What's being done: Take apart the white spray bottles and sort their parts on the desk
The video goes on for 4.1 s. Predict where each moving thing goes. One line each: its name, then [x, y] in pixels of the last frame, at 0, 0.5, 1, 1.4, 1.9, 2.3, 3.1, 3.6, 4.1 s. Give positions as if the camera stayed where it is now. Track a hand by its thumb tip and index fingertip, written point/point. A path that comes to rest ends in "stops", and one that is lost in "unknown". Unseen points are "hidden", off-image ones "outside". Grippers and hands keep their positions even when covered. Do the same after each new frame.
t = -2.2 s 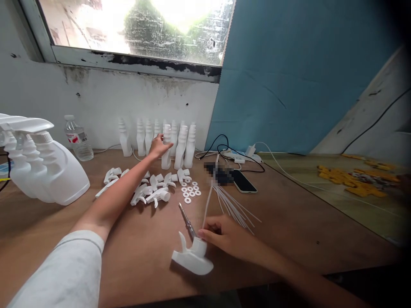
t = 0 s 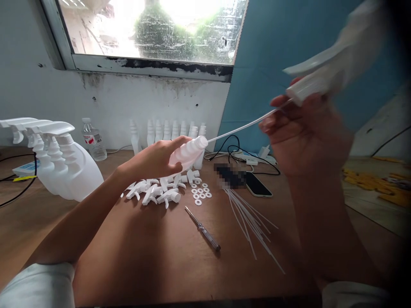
translucent white bottle body: [188, 154] [196, 196] [182, 206] [181, 206] [179, 206] [178, 207] [182, 211] stops
white trigger spray head with dip tube: [340, 60] [205, 136] [190, 153] [185, 152] [184, 150] [184, 151] [184, 153] [185, 154] [186, 157]
left hand: [178, 166]/[192, 145] [194, 183]/[197, 173] [170, 161]/[173, 160] [181, 161]/[189, 147] [174, 153]/[187, 141] [181, 150]/[187, 145] [180, 153]/[184, 148] [180, 154]/[184, 150] [183, 158]/[185, 154]
right hand: [308, 94]/[296, 88] [206, 156]/[203, 141] [190, 167]/[190, 158] [184, 169]/[187, 160] [189, 170]/[179, 163] [186, 170]/[180, 165] [187, 168]/[178, 164] [182, 173]/[178, 165] [185, 173]/[177, 171]

